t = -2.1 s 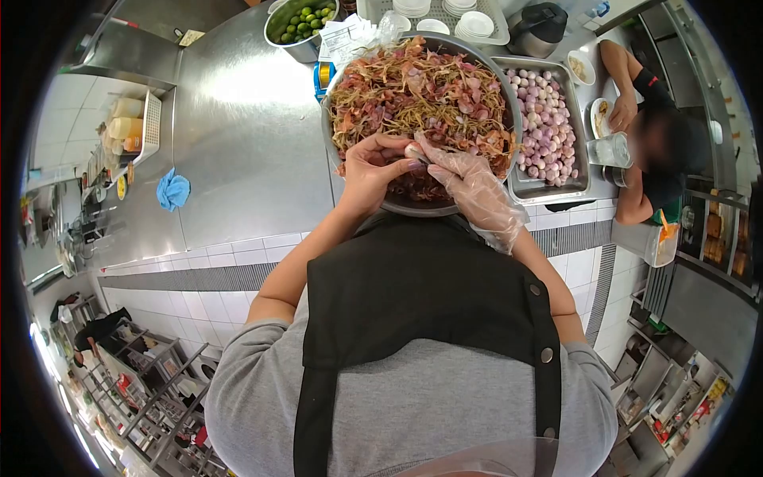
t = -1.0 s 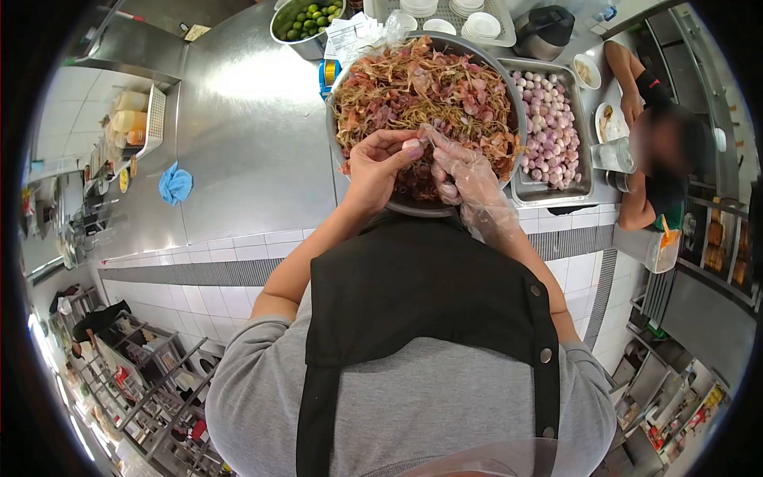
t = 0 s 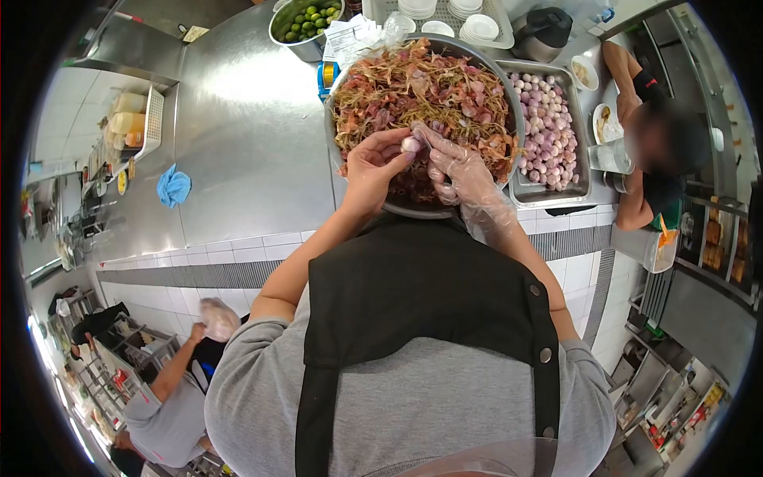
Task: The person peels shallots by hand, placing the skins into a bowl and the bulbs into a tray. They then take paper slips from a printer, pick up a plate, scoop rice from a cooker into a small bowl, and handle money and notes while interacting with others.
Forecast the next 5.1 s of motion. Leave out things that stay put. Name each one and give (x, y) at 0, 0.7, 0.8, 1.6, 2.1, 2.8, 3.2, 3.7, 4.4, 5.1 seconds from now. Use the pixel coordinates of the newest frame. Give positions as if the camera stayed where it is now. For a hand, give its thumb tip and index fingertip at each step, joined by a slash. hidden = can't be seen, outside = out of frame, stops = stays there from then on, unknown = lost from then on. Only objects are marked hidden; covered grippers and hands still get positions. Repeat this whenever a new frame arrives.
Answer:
small black-handled paring knife: (427, 158) (427, 159) (427, 159) (435, 165) hidden hidden (448, 153) (438, 158) (438, 148) (433, 163)
right hand: (430, 153)/(419, 130) (432, 150)/(424, 122) (434, 165)/(424, 134) (439, 164)/(430, 126) (440, 163)/(425, 136) (462, 147)/(454, 124) (453, 162)/(449, 128) (437, 163)/(430, 141) (444, 147)/(433, 144) (438, 171)/(426, 136)

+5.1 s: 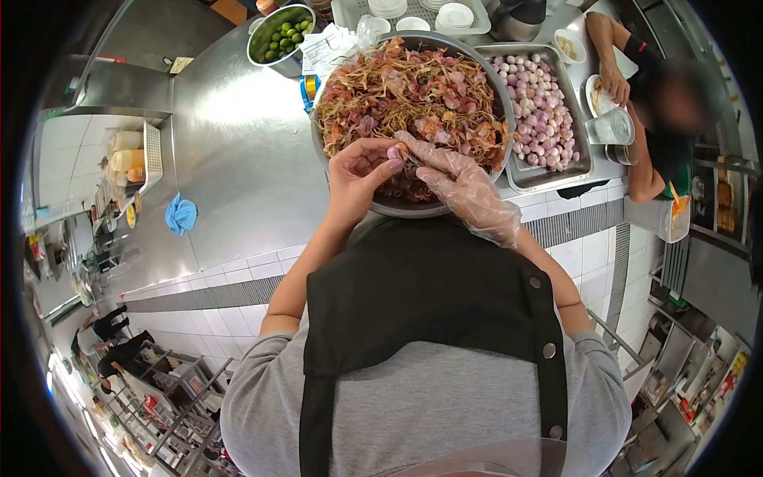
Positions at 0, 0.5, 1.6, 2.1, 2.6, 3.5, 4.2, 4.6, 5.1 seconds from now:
small purple shallot: (396, 153) (388, 149) (389, 158) (390, 166) (390, 166) (380, 141) (389, 147) (386, 143) (381, 130)
left hand: (396, 159)/(394, 140) (392, 148)/(391, 136) (400, 163)/(396, 140) (399, 168)/(395, 151) (394, 172)/(392, 152) (390, 150)/(386, 124) (397, 151)/(392, 133) (398, 147)/(391, 130) (388, 132)/(386, 110)
right hand: (421, 170)/(406, 136) (413, 161)/(399, 136) (419, 175)/(403, 142) (418, 181)/(402, 149) (418, 185)/(400, 151) (435, 151)/(423, 114) (423, 164)/(406, 131) (417, 151)/(400, 125) (430, 141)/(419, 110)

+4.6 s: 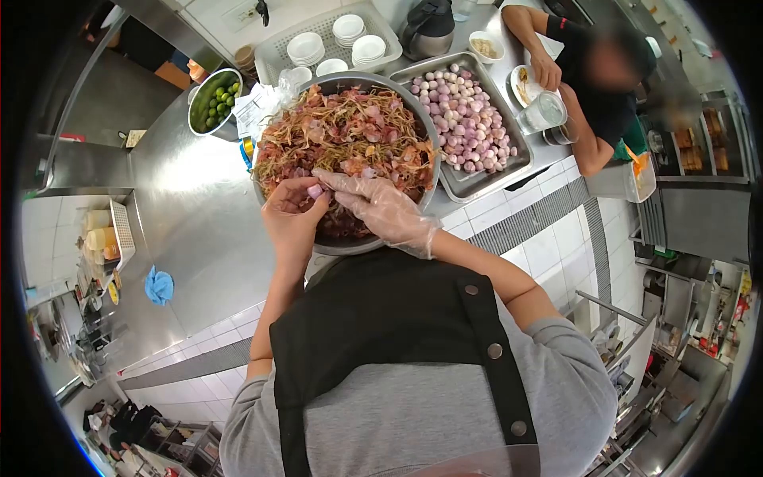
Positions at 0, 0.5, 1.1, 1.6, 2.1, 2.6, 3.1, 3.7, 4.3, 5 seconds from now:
small purple shallot: (315, 191) (306, 181) (309, 185) (313, 180) (417, 138) hidden hidden hidden hidden hidden
small black-handled paring knife: hidden hidden hidden hidden hidden (364, 198) (343, 224) (342, 225) hidden hidden
left hand: (326, 192)/(316, 179) (312, 182)/(307, 162) (316, 184)/(314, 168) (305, 183)/(308, 167) (432, 145)/(443, 135) (390, 143)/(394, 119) (322, 238)/(326, 229) (315, 223)/(315, 215) unknown
right hand: (339, 193)/(320, 173) (349, 181)/(335, 154) (341, 200)/(326, 173) (350, 173)/(337, 151) (364, 212)/(356, 200) (378, 205)/(364, 185) (351, 223)/(349, 215) (365, 217)/(350, 215) (348, 230)/(330, 217) unknown

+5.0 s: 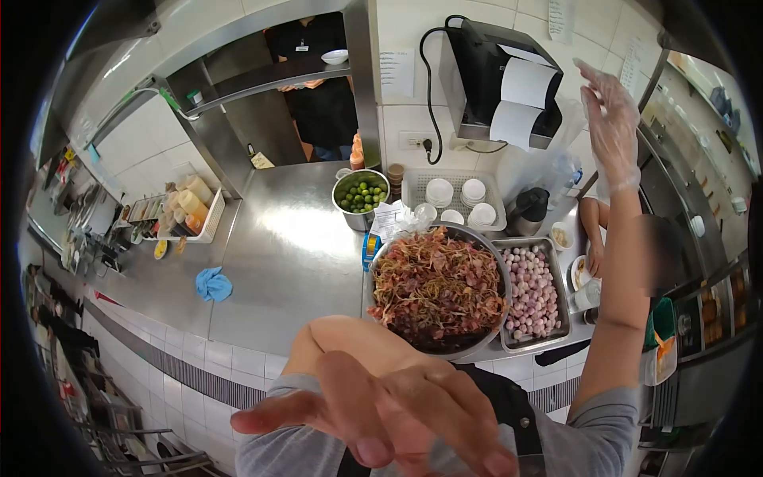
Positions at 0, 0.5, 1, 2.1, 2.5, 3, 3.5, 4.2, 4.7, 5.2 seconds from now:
white order slip with torn edge: (514, 124) (514, 124) (492, 136) (423, 181) (421, 184) (429, 188) (431, 206) (469, 242) (474, 291) (548, 444)
white printed order slip: (526, 82) (512, 61) (496, 120) (445, 213) (442, 217) (443, 227) (439, 232) (467, 281) (476, 334) outside
white printed order slip: (526, 55) hidden hidden (448, 257) (447, 259) (446, 267) (450, 274) (468, 314) (475, 368) outside
left hand: (236, 393)/(336, 463) (306, 445)/(314, 327) (415, 204)/(338, 158) (438, 188)/(432, 183) (439, 190)/(432, 186) (445, 195)/(438, 193) (445, 204)/(434, 203) (476, 244)/(468, 237) (479, 292)/(474, 285) (542, 444)/(545, 439)
right hand: (583, 86)/(581, 62) (545, 48)/(541, 35) (523, 122)/(514, 118) (462, 249)/(460, 252) (462, 249)/(461, 243) (458, 260)/(453, 259) (460, 270)/(460, 270) (474, 323)/(480, 310) (484, 372)/(489, 366) outside

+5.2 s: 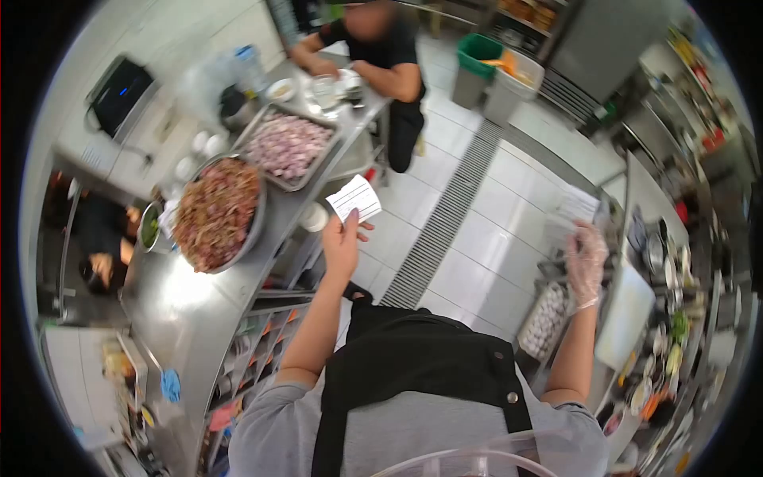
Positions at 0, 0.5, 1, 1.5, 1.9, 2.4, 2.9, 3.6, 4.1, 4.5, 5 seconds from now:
white order slip with torn edge: (354, 199) (438, 175) (425, 188) (440, 183) (436, 189) (455, 197) (457, 200) (442, 206) (437, 207) (448, 215) (386, 274)
white printed order slip: (563, 223) (727, 369) hidden hidden hidden hidden hidden hidden hidden (707, 409) (548, 247)
left hand: (351, 205)/(360, 201) (438, 184)/(438, 178) (424, 193)/(423, 186) (436, 196)/(434, 193) (432, 200)/(432, 194) (451, 208)/(450, 202) (454, 210)/(453, 203) (438, 217)/(440, 210) (432, 215)/(433, 211) (444, 221)/(444, 214) (382, 286)/(385, 280)

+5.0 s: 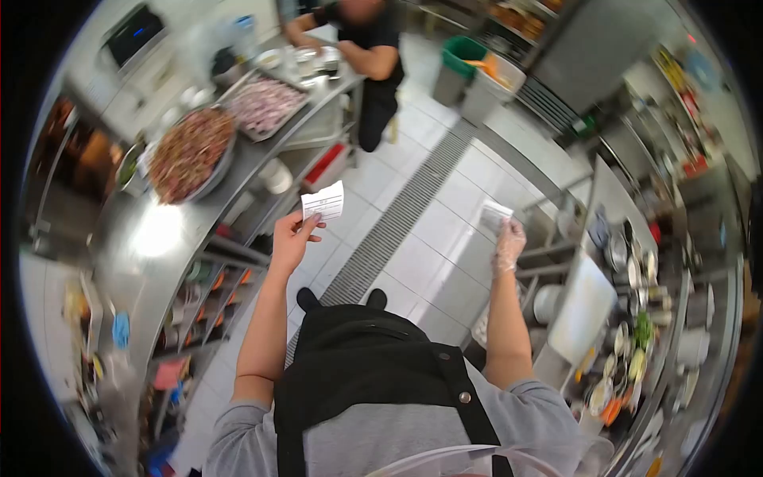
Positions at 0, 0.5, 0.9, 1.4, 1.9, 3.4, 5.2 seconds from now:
white order slip with torn edge: (323, 203) (180, 349) (175, 391) (139, 412) (135, 415) hidden hidden
white printed order slip: (496, 216) (232, 229) (104, 270) hidden hidden hidden hidden
left hand: (317, 213)/(322, 210) (182, 356)/(187, 354) (177, 396)/(180, 393) (141, 414)/(143, 411) (137, 417)/(138, 414) unknown
right hand: (505, 215)/(503, 219) (237, 222)/(237, 218) (103, 263)/(102, 259) unknown

